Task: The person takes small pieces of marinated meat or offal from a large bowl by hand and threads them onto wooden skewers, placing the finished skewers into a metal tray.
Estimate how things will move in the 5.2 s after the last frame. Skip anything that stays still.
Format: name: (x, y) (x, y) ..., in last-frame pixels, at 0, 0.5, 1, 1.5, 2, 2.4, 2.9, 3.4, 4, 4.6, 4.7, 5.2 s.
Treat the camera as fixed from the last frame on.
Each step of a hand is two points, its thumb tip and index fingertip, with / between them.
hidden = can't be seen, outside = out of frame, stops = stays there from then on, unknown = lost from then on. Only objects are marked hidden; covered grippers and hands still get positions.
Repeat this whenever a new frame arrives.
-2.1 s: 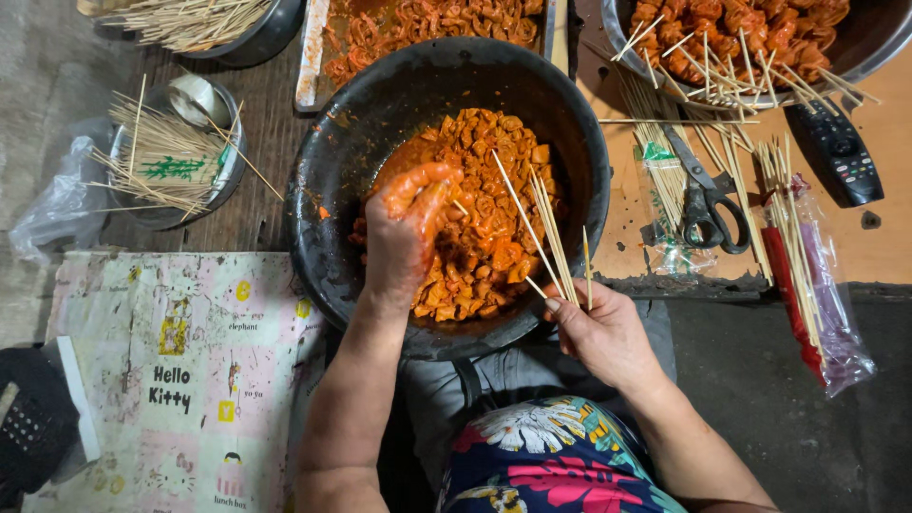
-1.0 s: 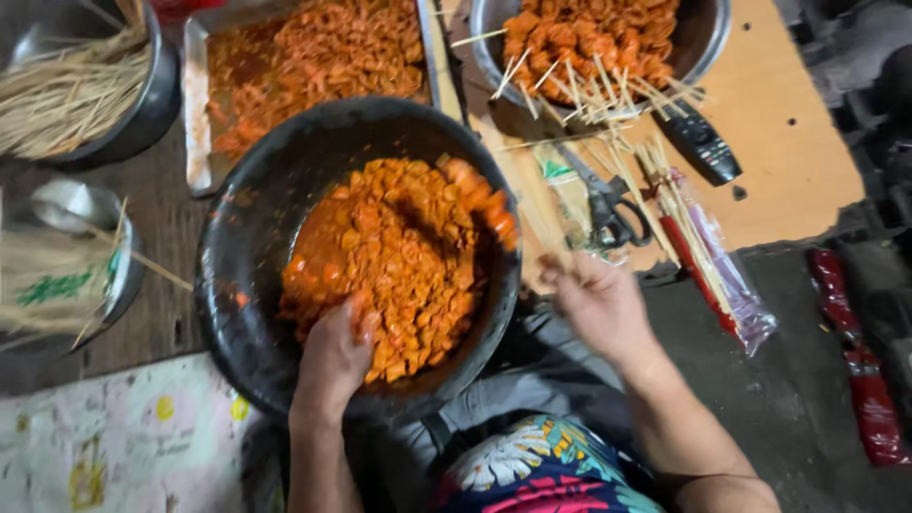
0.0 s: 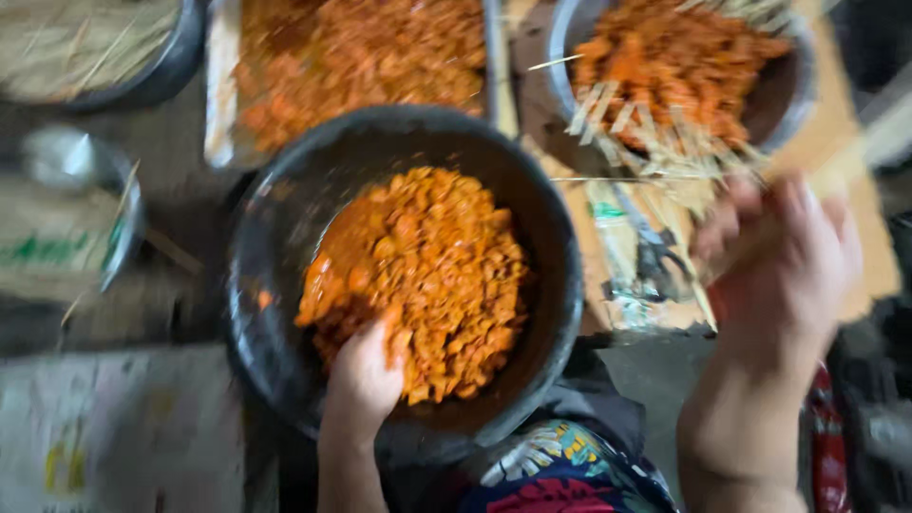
bunch of bare wooden skewers: (841, 168) (681, 237) (566, 286) (528, 331) (521, 344) (514, 345) (533, 337) (582, 286) (546, 312) (514, 338) (508, 333) (493, 343)
wooden skewer with marinated meat: hidden hidden (530, 245) (467, 325) (467, 343) (471, 351) (473, 335) (528, 279) (494, 305) (466, 342) (463, 341) (441, 354)
round slice of marinated meat: hidden hidden (371, 220) (378, 282) (379, 308) (400, 326) (503, 362) (532, 287) (502, 313) (475, 345) (470, 343) (448, 360)
left hand: (401, 337)/(393, 312) (373, 252)/(375, 239) (381, 229)/(379, 217) (358, 285)/(362, 262) (366, 309)/(369, 287) (391, 323)/(391, 302) (483, 368)/(486, 344) (418, 257)/(424, 255) (377, 272)/(382, 256) (364, 299)/(365, 275) (369, 302)/(370, 278) (411, 350)/(413, 329)
right hand: (804, 193)/(790, 187) outside (571, 349)/(543, 329) (536, 382)/(520, 372) (534, 390)/(523, 386) (532, 392)/(516, 385) (542, 386)/(530, 385) (584, 344)/(574, 352) (552, 358)/(542, 358) (528, 386)/(520, 395) (523, 385)/(517, 397) (510, 393)/(498, 393)

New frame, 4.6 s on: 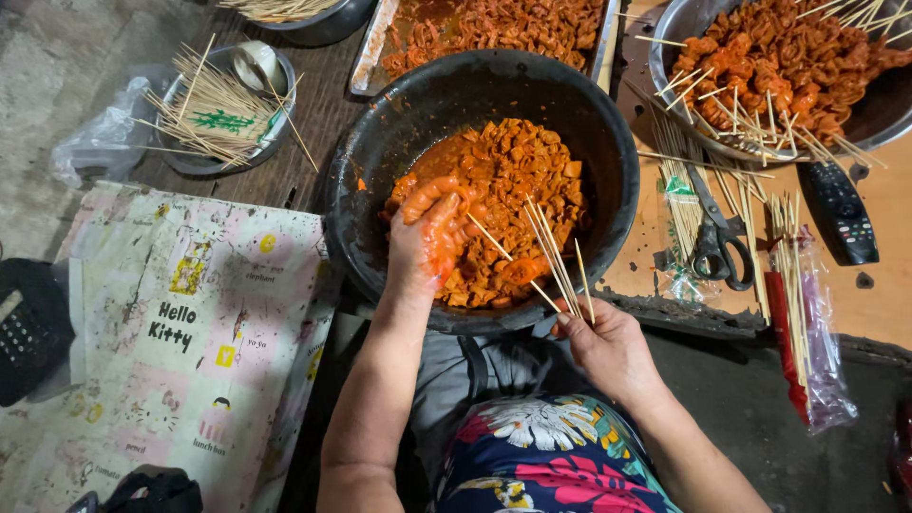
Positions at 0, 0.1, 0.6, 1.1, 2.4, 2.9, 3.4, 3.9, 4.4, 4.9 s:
bunch of bare wooden skewers: (560, 271) (556, 266) (540, 272) (635, 256) (544, 269) (521, 273) (629, 251) (606, 254) (573, 266) (557, 270)
wooden skewer with marinated meat: (517, 265) (515, 265) (493, 270) (582, 235) (498, 267) (464, 261) (578, 230) (556, 243) (522, 257) (509, 269)
round slice of marinated meat: (524, 269) (521, 268) (498, 276) (589, 252) (502, 276) (475, 273) (583, 247) (561, 255) (530, 269) (514, 276)
left hand: (445, 199)/(450, 184) (449, 203)/(454, 187) (471, 252)/(477, 236) (455, 175)/(458, 170) (436, 195)/(438, 180) (439, 241)/(440, 219) (431, 199)/(436, 194) (438, 200)/(442, 199) (452, 188)/(459, 172) (447, 189)/(454, 178)
right hand: (563, 316)/(554, 323) (559, 315)/(551, 325) (546, 318)/(535, 316) (627, 308)/(617, 299) (546, 321)/(537, 318) (526, 321)/(518, 327) (616, 303)/(606, 297) (600, 307)/(588, 302) (574, 319)/(563, 314) (557, 324)/(548, 317)

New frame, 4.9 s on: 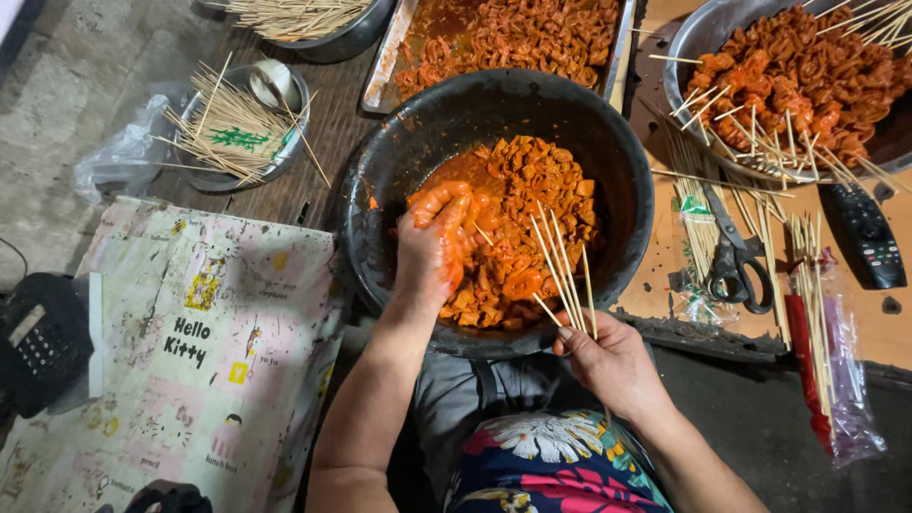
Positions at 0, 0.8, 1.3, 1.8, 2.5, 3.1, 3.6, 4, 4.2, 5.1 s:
bunch of bare wooden skewers: (566, 278) (533, 280) (579, 267) (620, 266) (579, 279) (569, 278) (553, 281) (570, 289) (691, 260) outside
wooden skewer with marinated meat: (517, 276) (485, 269) (526, 243) (567, 239) (530, 259) (515, 266) (501, 269) (521, 241) (616, 186) (880, 113)
round slice of marinated meat: (523, 284) (490, 282) (534, 267) (572, 263) (534, 278) (522, 284) (505, 285) (521, 265) (607, 218) hidden
left hand: (456, 199)/(463, 188) (449, 236)/(452, 227) (415, 209)/(424, 184) (433, 207)/(439, 193) (475, 204)/(484, 184) (474, 230)/(486, 204) (466, 250)/(481, 245) (490, 225)/(489, 209) (499, 238)/(487, 196) (464, 241)/(462, 222)
right hand: (566, 332)/(556, 325) (534, 331)/(525, 327) (576, 322)/(568, 320) (610, 315)/(602, 306) (580, 328)/(567, 323) (567, 334)/(556, 328) (551, 332)/(542, 330) (586, 336)/(579, 337) (668, 300)/(657, 309) outside

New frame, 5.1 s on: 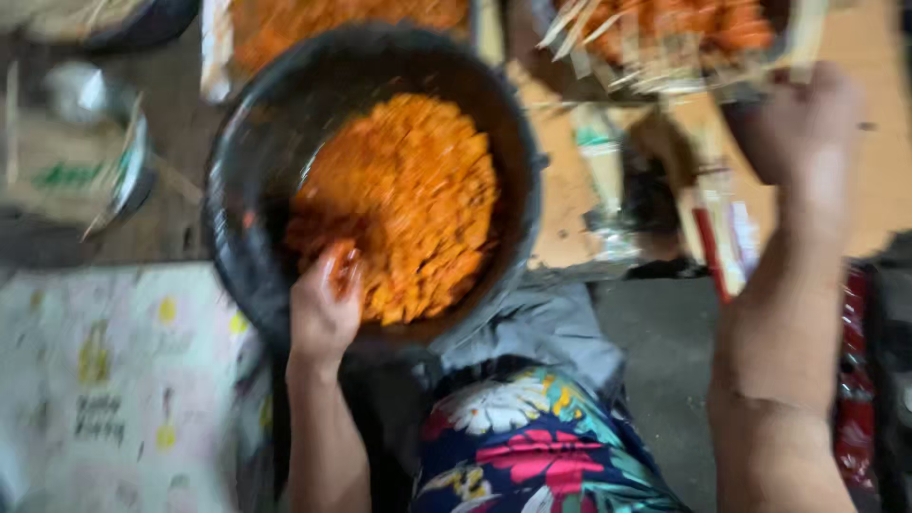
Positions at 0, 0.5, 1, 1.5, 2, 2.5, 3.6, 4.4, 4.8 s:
bunch of bare wooden skewers: (807, 36) (683, 158) (579, 261) (467, 285) (458, 287) (501, 261) (473, 272) (460, 284) (468, 284)
wooden skewer with marinated meat: hidden hidden (528, 220) (417, 293) (413, 303) (451, 267) (425, 280) (419, 301) (419, 291)
left hand: (355, 271)/(346, 249) (350, 231)/(358, 206) (338, 202)/(345, 189) (324, 241)/(321, 223) (351, 260)/(346, 243) (336, 247)/(332, 218) (326, 228)/(327, 209) (351, 262)/(349, 248) (401, 296)/(390, 262)
right hand: (787, 102)/(776, 86) (754, 117)/(750, 103) (578, 314)/(561, 299) (480, 337)/(465, 327) (462, 342)/(451, 333) (500, 317)/(491, 313) (484, 326)/(471, 318) (471, 338)/(459, 329) (483, 339)/(466, 327)

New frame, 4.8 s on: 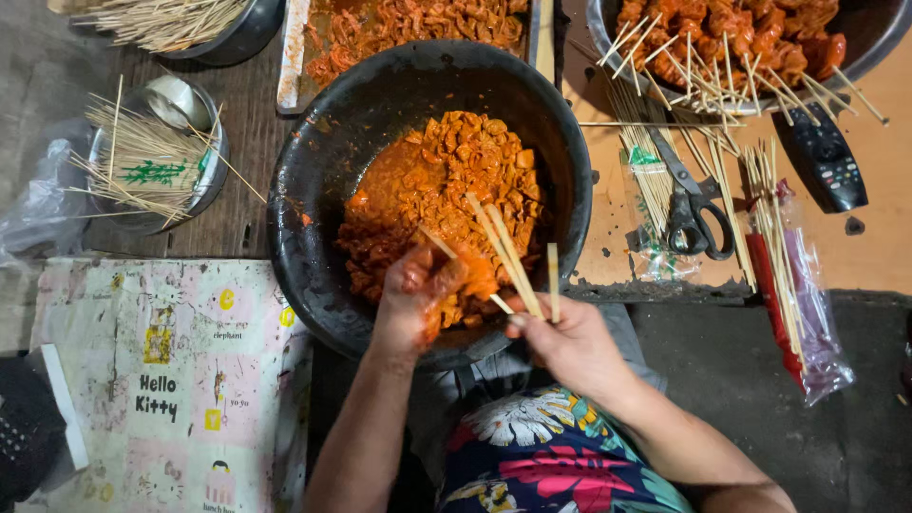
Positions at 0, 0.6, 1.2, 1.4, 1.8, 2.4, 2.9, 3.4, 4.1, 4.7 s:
bunch of bare wooden skewers: (516, 268) (612, 242) (557, 254) (540, 262) (536, 264) (531, 272) (526, 276) (515, 277) (504, 279) (635, 247)
wooden skewer with marinated meat: (467, 271) (555, 226) (509, 255) (494, 262) (490, 266) (488, 272) (485, 272) (474, 275) (458, 281) (572, 215)
left hand: (452, 271)/(445, 238) (468, 180)/(476, 154) (427, 188)/(432, 179) (420, 198)/(426, 184) (419, 205)/(423, 195) (427, 215)/(423, 198) (441, 229)/(443, 218) (422, 220)/(428, 209) (428, 258)/(422, 242) (465, 210)/(466, 190)
right hand: (526, 323)/(510, 309) (595, 286)/(583, 275) (555, 304)/(543, 295) (542, 310)/(531, 301) (539, 313)/(528, 304) (535, 317)/(522, 308) (533, 316)/(521, 305) (522, 318)/(510, 305) (508, 328)/(498, 317) (616, 286)/(606, 270)

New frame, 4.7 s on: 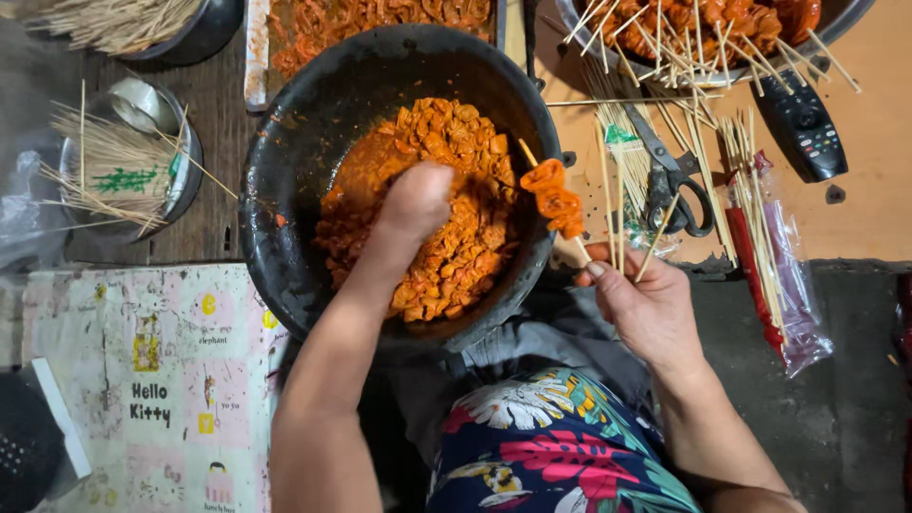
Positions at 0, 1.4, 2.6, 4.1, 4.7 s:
bunch of bare wooden skewers: (618, 228) (510, 258) (419, 268) (501, 263) (489, 269)
wooden skewer with marinated meat: (553, 197) (459, 263) (378, 282) (443, 270) (434, 287)
left hand: (447, 196)/(446, 174) (402, 222)/(407, 201) (334, 238)/(355, 243) (375, 250)/(376, 230) (368, 253)/(370, 239)
right hand: (599, 269)/(589, 253) (516, 307)/(503, 298) (432, 321)/(417, 320) (511, 311)/(499, 304) (500, 317)/(488, 313)

